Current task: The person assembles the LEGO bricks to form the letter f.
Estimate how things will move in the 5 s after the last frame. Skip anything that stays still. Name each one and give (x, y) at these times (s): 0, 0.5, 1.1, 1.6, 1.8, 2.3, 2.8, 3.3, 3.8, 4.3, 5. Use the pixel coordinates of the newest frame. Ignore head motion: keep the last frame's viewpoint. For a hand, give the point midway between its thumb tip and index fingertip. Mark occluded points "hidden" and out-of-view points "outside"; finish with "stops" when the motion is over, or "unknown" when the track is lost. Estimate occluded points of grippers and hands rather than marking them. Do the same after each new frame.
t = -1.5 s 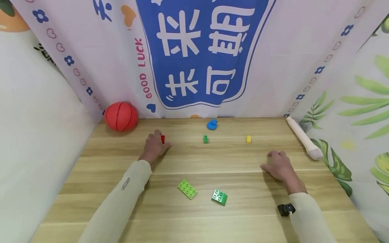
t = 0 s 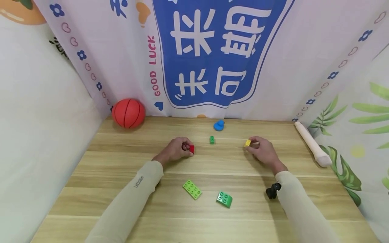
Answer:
small yellow brick: (248, 143) (200, 144) (192, 147) stops
right hand: (242, 143) (195, 144) (186, 148) (185, 149) (186, 149) (186, 149) (186, 149) (187, 150) (190, 163) (183, 193) (183, 191)

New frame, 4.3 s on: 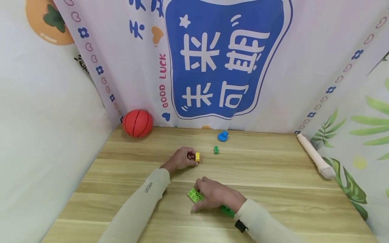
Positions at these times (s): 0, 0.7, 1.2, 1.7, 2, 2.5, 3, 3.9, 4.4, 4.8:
lime green flat plate: (196, 196) (195, 195) (195, 196) (200, 189) (210, 161) (201, 154) stops
right hand: (189, 199) (189, 197) (189, 198) (195, 191) (204, 165) (194, 155) stops

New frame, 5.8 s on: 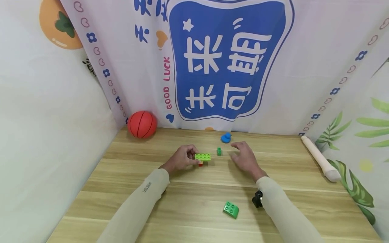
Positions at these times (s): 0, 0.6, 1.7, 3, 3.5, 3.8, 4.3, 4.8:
small green brick: (219, 151) (219, 150) (221, 154) (201, 154) stops
right hand: (225, 150) (213, 150) (213, 155) (193, 155) stops

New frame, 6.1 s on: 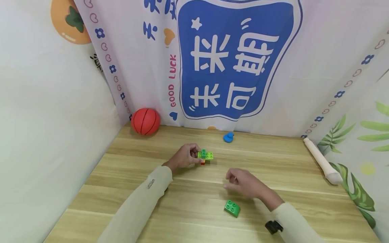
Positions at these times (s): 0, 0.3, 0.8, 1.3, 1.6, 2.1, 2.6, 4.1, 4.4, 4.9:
wide green curved brick: (232, 208) (232, 208) (231, 207) (226, 160) (211, 147) (207, 150) (207, 149) (207, 150) (207, 150) (212, 150)
right hand: (219, 182) (221, 207) (221, 209) (218, 162) (204, 148) (199, 151) (199, 151) (200, 151) (202, 151) (211, 156)

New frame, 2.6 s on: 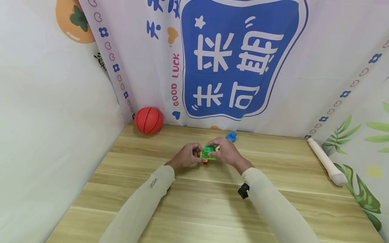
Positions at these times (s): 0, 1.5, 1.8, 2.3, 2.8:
small red brick: (205, 163) (206, 163) (206, 163) (210, 167) (211, 170)
small yellow brick: (205, 160) (206, 160) (206, 160) (210, 162) (213, 164)
lime green flat plate: (208, 156) (207, 156) (207, 156) (212, 157) (215, 161)
small green brick: (206, 154) (206, 154) (206, 154) (212, 154) (214, 157)
wide green curved brick: (210, 148) (210, 149) (210, 150) (215, 149) (218, 155)
left hand: (199, 156) (199, 156) (199, 155) (204, 157) (207, 160)
right hand: (202, 151) (202, 151) (205, 150) (213, 156) (215, 163)

